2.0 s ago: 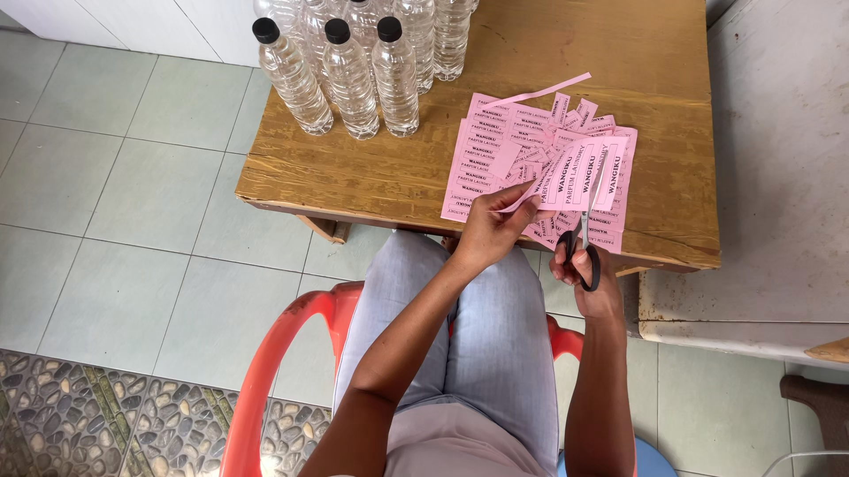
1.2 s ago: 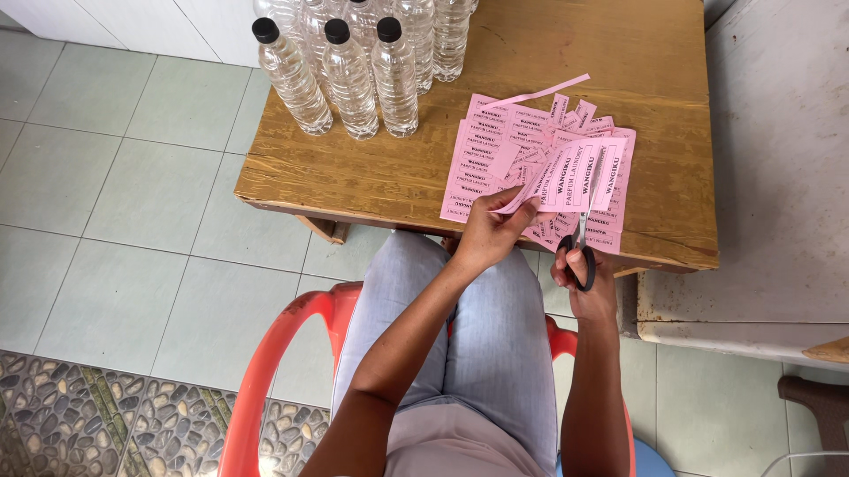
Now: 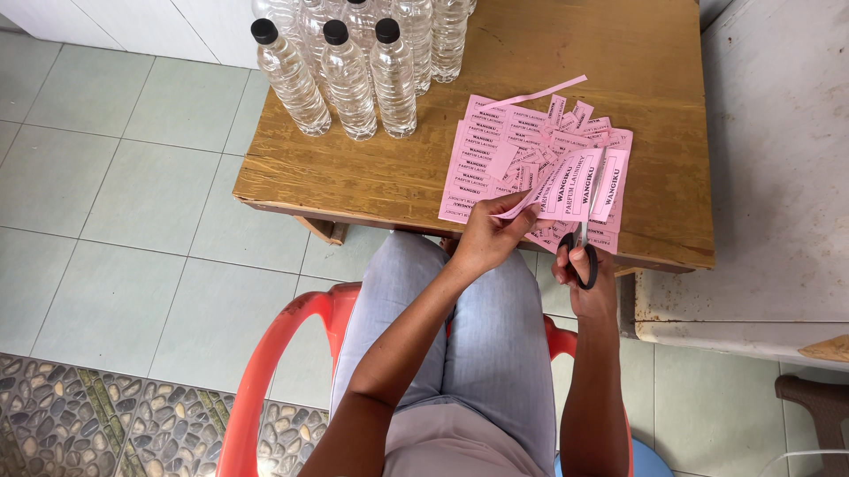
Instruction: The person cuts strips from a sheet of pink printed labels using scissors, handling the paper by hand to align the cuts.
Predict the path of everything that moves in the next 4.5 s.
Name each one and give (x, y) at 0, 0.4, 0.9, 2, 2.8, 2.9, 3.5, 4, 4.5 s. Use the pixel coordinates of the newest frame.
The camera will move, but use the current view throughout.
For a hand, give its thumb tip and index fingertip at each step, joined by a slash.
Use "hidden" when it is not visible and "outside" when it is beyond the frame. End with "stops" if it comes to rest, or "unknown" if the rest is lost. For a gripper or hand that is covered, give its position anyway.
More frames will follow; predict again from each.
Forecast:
black-handled scissors: (585, 227) (586, 225) (588, 225) (582, 218) (588, 184) (592, 180) (616, 190) (568, 254) (558, 251)
pink printed label strip: (566, 186) (566, 190) (567, 196) (561, 193) (520, 178) (526, 180) (546, 206) (515, 179) (537, 192)
left hand: (542, 213)/(555, 193) (530, 214)/(542, 200) (538, 215)/(550, 196) (534, 216)/(546, 203) (514, 192)/(514, 188) (518, 194)/(516, 189) (524, 218)/(527, 220) (494, 198)/(496, 208) (513, 209)/(512, 227)
right hand: (574, 242)/(562, 258) (579, 240)/(557, 258) (584, 238)/(557, 251) (565, 232)/(559, 256) (561, 191)/(554, 204) (561, 192)/(560, 202) (571, 218)/(588, 224) (564, 277)/(540, 280) (545, 275)/(539, 288)

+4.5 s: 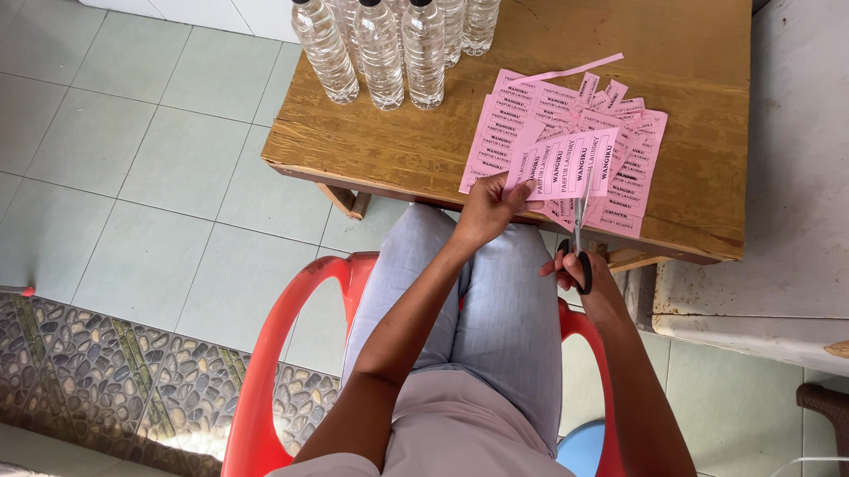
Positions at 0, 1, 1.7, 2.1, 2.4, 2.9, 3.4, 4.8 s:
black-handled scissors: (578, 231) (594, 232) (594, 230) (596, 230) (597, 229) (595, 228) (593, 225) (593, 220)
left hand: (536, 181)/(533, 200) (553, 188)/(553, 210) (549, 186)/(549, 208) stops
right hand: (563, 253)/(555, 267) (581, 252)/(566, 266) (580, 250)/(565, 264) (581, 251)/(569, 265) (582, 251)/(570, 266) (581, 250)/(574, 268) (578, 249)/(576, 270) (578, 241)/(573, 262)

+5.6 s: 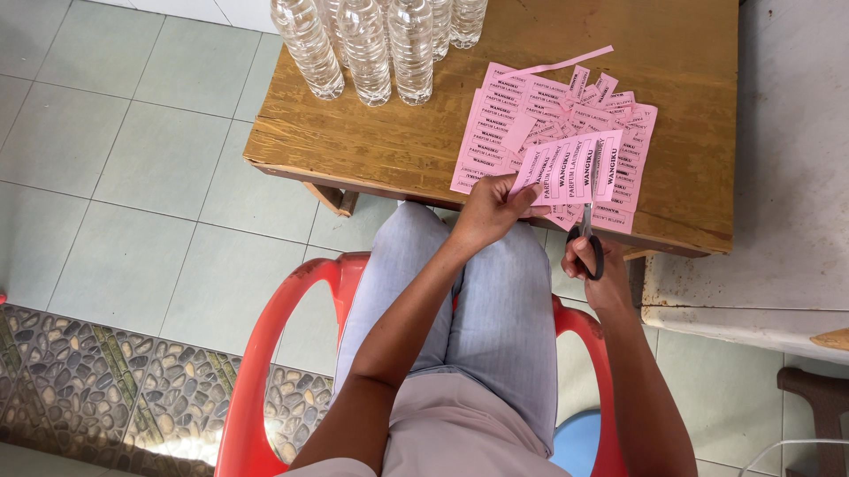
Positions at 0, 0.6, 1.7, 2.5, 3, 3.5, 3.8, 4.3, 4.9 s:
black-handled scissors: (588, 215) (589, 208) (590, 199) (589, 194) (591, 187) (586, 175) (583, 168) (575, 196) (574, 233)
pink printed label strip: (566, 168) (567, 165) (568, 164) (566, 162) (568, 156) (563, 144) (554, 141) (540, 135) (548, 140)
left hand: (543, 183)/(546, 199) (548, 184)/(548, 198) (544, 183)/(542, 200) (545, 179)/(540, 196) (545, 173)/(542, 186) (548, 156)/(550, 163) (541, 154)/(544, 158) (527, 153)/(530, 151) (529, 155)/(528, 150)
right hand: (576, 232)/(567, 256) (578, 218)/(567, 241) (581, 214)/(568, 237) (575, 207)/(567, 235) (574, 200)/(572, 228) (570, 181)/(572, 211) (567, 179)/(571, 207) (549, 216)/(551, 227) (556, 263)/(544, 267)

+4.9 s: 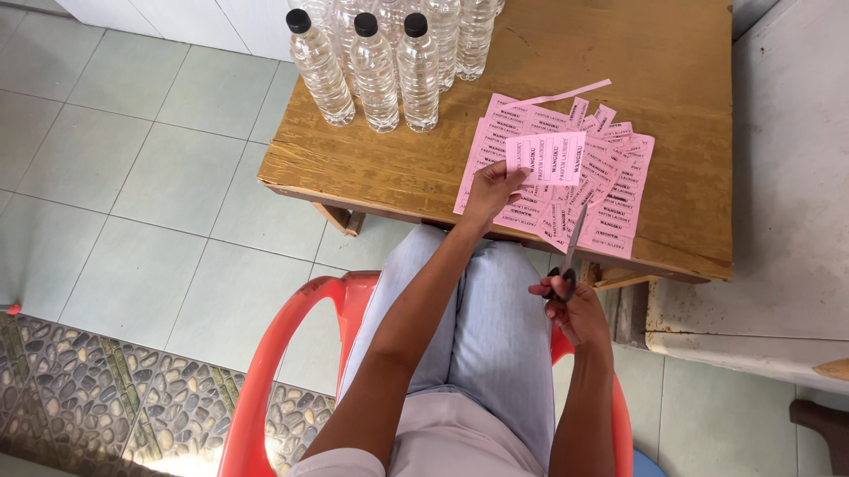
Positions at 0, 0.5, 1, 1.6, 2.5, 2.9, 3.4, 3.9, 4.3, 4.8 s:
black-handled scissors: (572, 248) (555, 254) (560, 253) (551, 249) (562, 242) (564, 239) stops
pink printed label strip: (545, 159) (545, 158) (544, 163) (551, 179) (549, 179) (550, 178) (553, 179) stops
left hand: (528, 173)/(527, 168) (530, 174)/(526, 172) (529, 179)/(526, 176) (535, 188)/(532, 189) (533, 190)/(530, 194) (533, 190)/(531, 197) (537, 194)/(534, 203) (540, 194)/(544, 194) stops
right hand: (554, 276)/(543, 281) (544, 282)/(535, 288) (548, 276)/(540, 294) (522, 277)/(527, 278) (546, 257)/(536, 274) (551, 256)/(541, 275) stops

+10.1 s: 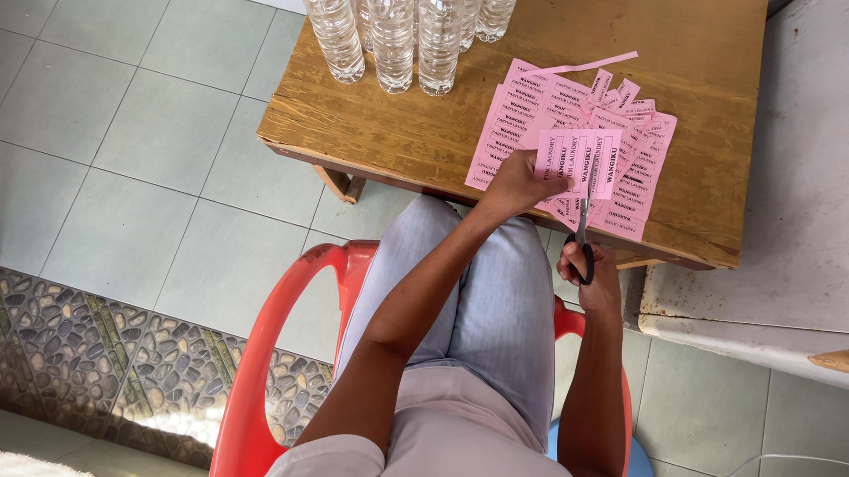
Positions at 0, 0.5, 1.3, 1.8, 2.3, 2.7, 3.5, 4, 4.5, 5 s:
pink printed label strip: (577, 164) (578, 168) (578, 170) (582, 171) (582, 174) (584, 177) (584, 177) (585, 180) stops
left hand: (570, 188)/(565, 186) (568, 191)/(563, 187) (568, 194)/(562, 192) (570, 194)/(563, 194) (572, 197)/(560, 197) stops
right hand: (566, 238)/(565, 263) (565, 238)/(561, 261) (567, 233)/(561, 256) (571, 231)/(562, 254) (572, 228)/(563, 252) (574, 227)/(562, 251) (576, 222)/(562, 247) (581, 217)/(564, 245) (580, 215)/(564, 241) (579, 212)/(567, 238)

